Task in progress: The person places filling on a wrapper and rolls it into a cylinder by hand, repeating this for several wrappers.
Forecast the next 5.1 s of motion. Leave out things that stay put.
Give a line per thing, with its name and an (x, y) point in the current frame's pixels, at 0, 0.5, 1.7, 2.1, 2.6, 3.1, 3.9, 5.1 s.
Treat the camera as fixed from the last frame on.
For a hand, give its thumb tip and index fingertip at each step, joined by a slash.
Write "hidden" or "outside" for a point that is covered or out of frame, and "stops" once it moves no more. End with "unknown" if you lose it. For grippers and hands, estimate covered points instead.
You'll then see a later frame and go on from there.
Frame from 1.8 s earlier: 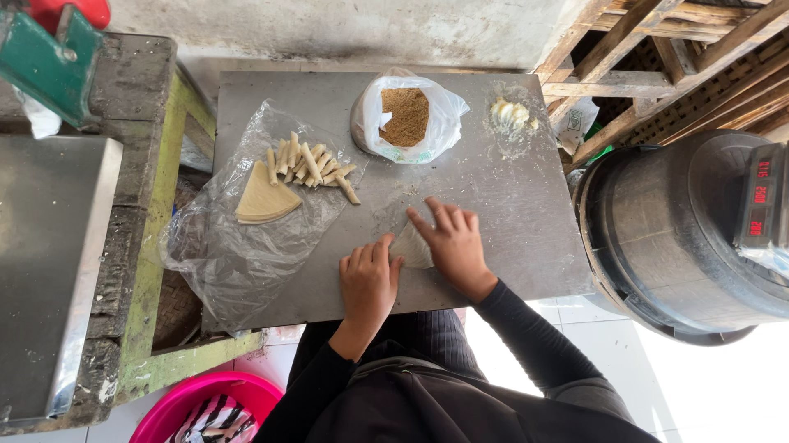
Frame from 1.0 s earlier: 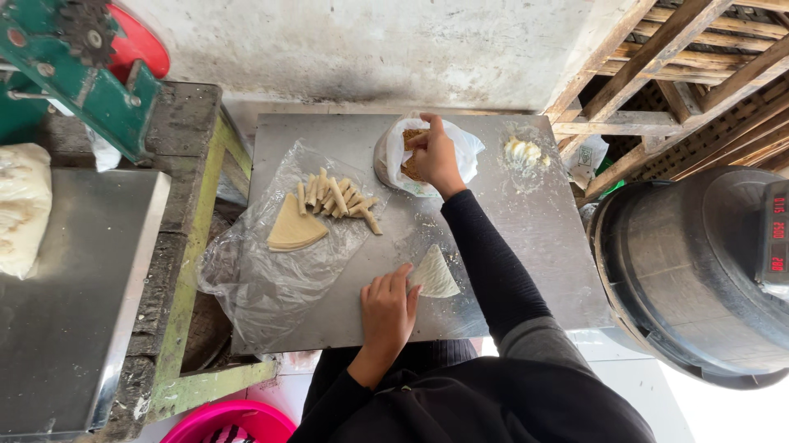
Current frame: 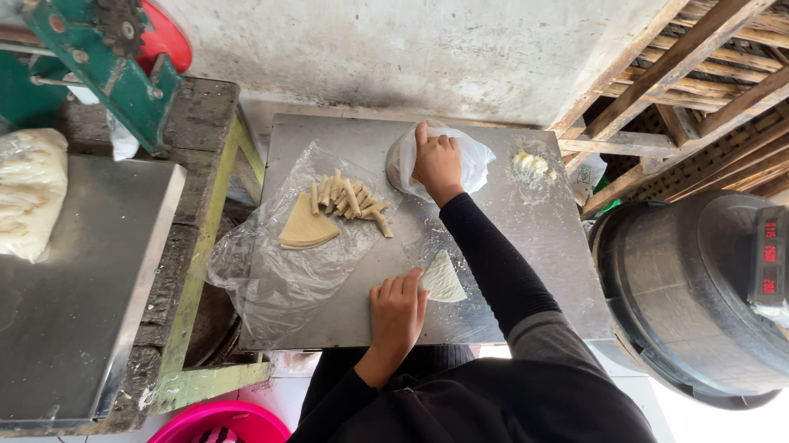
small clear plastic spoon: hidden (421, 162) (450, 178) (442, 179) (433, 180) stops
left hand: (429, 293)/(419, 269) (428, 292)/(418, 269) (426, 290)/(415, 262) (424, 288)/(417, 262) (425, 294)/(417, 265) (427, 291)/(420, 264) (427, 291)/(440, 268) (434, 290)/(441, 264)
right hand: (426, 152)/(424, 121) (434, 158)/(442, 126) (463, 177)/(466, 151) (430, 228)/(433, 190) (468, 302)/(481, 275) (466, 301)/(470, 272) (446, 294)/(457, 266) (453, 295)/(454, 260)

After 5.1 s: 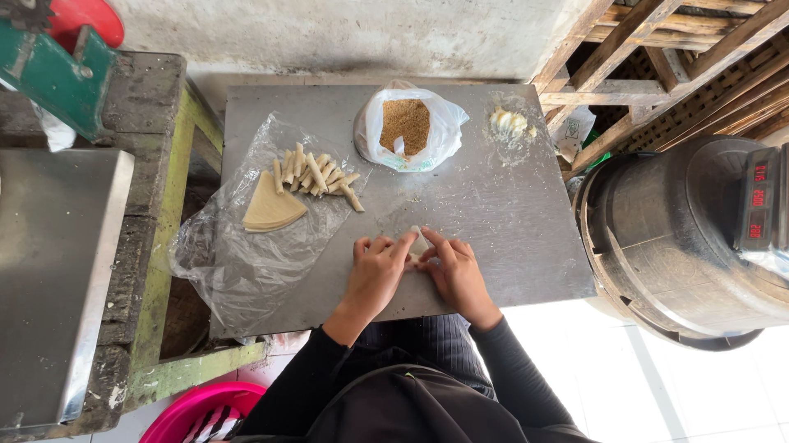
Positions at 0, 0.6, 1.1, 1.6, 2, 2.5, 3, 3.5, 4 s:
left hand: (409, 261)/(413, 234) (412, 258)/(414, 235) (413, 254)/(411, 232) (412, 253)/(406, 231) (406, 251)/(405, 232) (407, 251)/(402, 231) (409, 252)/(401, 227) (408, 236)/(395, 210) (424, 236)/(412, 213)
right hand: (427, 265)/(426, 229) (428, 262)/(421, 227) (424, 258)/(422, 224) (425, 245)/(419, 220) (443, 245)/(412, 230) (432, 245)/(423, 223) (419, 249)/(422, 222) (421, 237)/(427, 202) (445, 217)/(454, 193)

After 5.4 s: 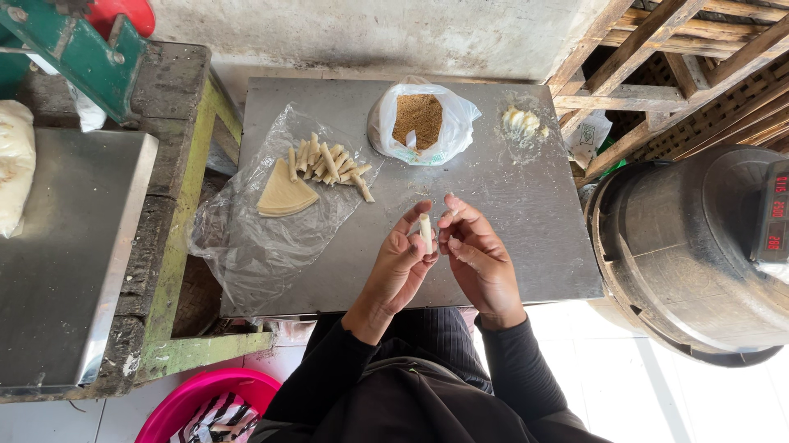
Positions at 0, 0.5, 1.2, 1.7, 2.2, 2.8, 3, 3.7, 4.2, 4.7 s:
thin triangular pastry wrapper: (425, 233) (346, 178) (286, 142) stops
thin triangular pastry wrapper: hidden hidden hidden (286, 188) (426, 225) (417, 244) stops
left hand: (420, 238)/(428, 204) (342, 181)/(340, 162) (306, 196)/(291, 172) (291, 189)/(278, 170) (401, 226)/(366, 193) (402, 256)/(395, 229) (403, 257)/(396, 231) (403, 259)/(394, 233) (397, 255)/(394, 235) (405, 257)/(390, 229)
right hand: (452, 247)/(448, 204) (464, 247)/(460, 218) (486, 245)/(485, 223) (498, 251)/(498, 230) (443, 222)/(458, 185) (451, 223)/(422, 199) (444, 232)/(411, 219) (449, 226)/(417, 209) (412, 146)/(420, 145) (428, 119)/(428, 123)

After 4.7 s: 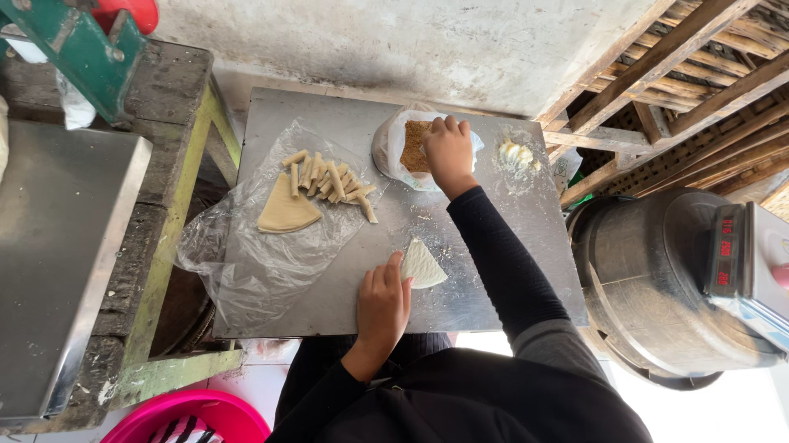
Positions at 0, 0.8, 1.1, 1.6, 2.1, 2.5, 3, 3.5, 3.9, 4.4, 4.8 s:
small clear plastic spoon: (413, 161) (410, 159) (426, 166) (421, 267) (443, 232) (415, 140) stops
left hand: (409, 279)/(397, 251) (406, 276)/(398, 248) (406, 273)/(395, 245) (403, 275)/(392, 246) (409, 266)/(401, 244) (413, 284)/(422, 259) (414, 280)/(426, 256) (413, 281)/(424, 255) (413, 283)/(423, 252) (417, 279)/(417, 246) (419, 268)/(410, 236)
right hand: (433, 143)/(433, 146) (420, 153)/(414, 151) (440, 163)/(437, 158) (437, 271)/(425, 259) (462, 226)/(447, 220) (453, 207)/(452, 189) (438, 276)/(443, 267) (429, 269)/(443, 252) (426, 276)/(430, 263) (426, 289)/(423, 271) (427, 265)/(428, 258)

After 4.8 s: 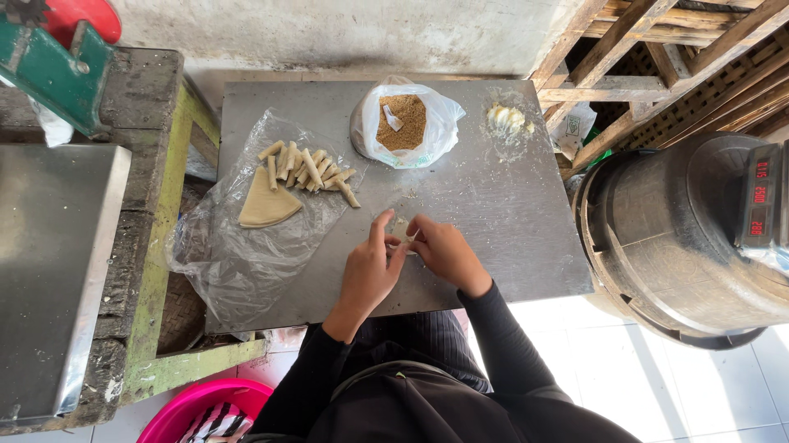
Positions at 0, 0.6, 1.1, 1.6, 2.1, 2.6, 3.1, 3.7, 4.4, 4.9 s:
left hand: (403, 247)/(390, 215) (403, 249)/(403, 226) (402, 250)/(403, 228) (403, 250)/(397, 224) (398, 250)/(398, 233) (399, 248)/(395, 232) (397, 251)/(388, 229) (396, 232)/(388, 213) (261, 208)/(219, 195) (266, 215)/(233, 197)
right hand: (412, 243)/(412, 235) (414, 250)/(414, 243) (415, 250)/(413, 245) (410, 247)/(413, 243) (413, 251)/(412, 247) (410, 249)/(412, 244) (409, 247)/(414, 241) (425, 213)/(428, 209) (471, 224)/(471, 218) (483, 219)/(485, 212)

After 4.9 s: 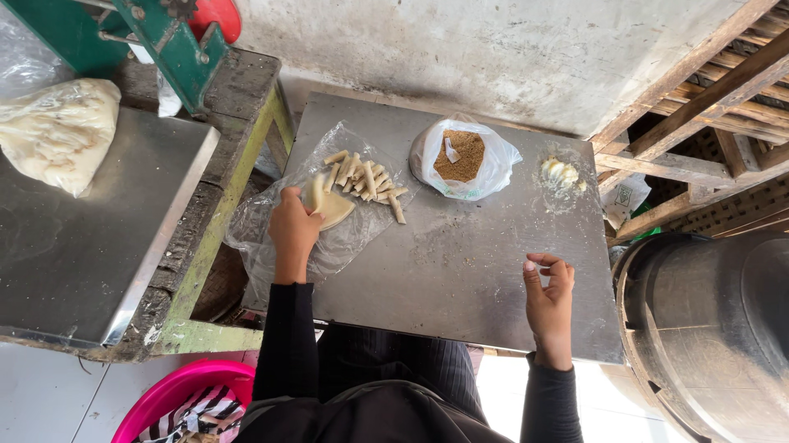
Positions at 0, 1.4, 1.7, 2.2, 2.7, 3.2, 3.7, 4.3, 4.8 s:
thin triangular pastry wrapper: hidden (321, 210) (326, 219) (438, 266) (447, 269) (433, 275) stops
stack of triangular pastry wrappers: (328, 204) (344, 233) stops
left hand: (320, 216)/(296, 194) (332, 231)/(317, 205) (326, 229)/(315, 204) (434, 253)/(430, 230) (435, 263)/(433, 232) (422, 271)/(416, 241) (417, 276)/(412, 250) stops
right hand: (525, 264)/(528, 259) (562, 195)/(558, 181) (546, 229)/(548, 213) (467, 268)/(480, 240) (463, 266)/(488, 236) (463, 268)/(437, 248) (462, 260)/(440, 239) (475, 178)/(473, 166) (461, 150)/(458, 146)

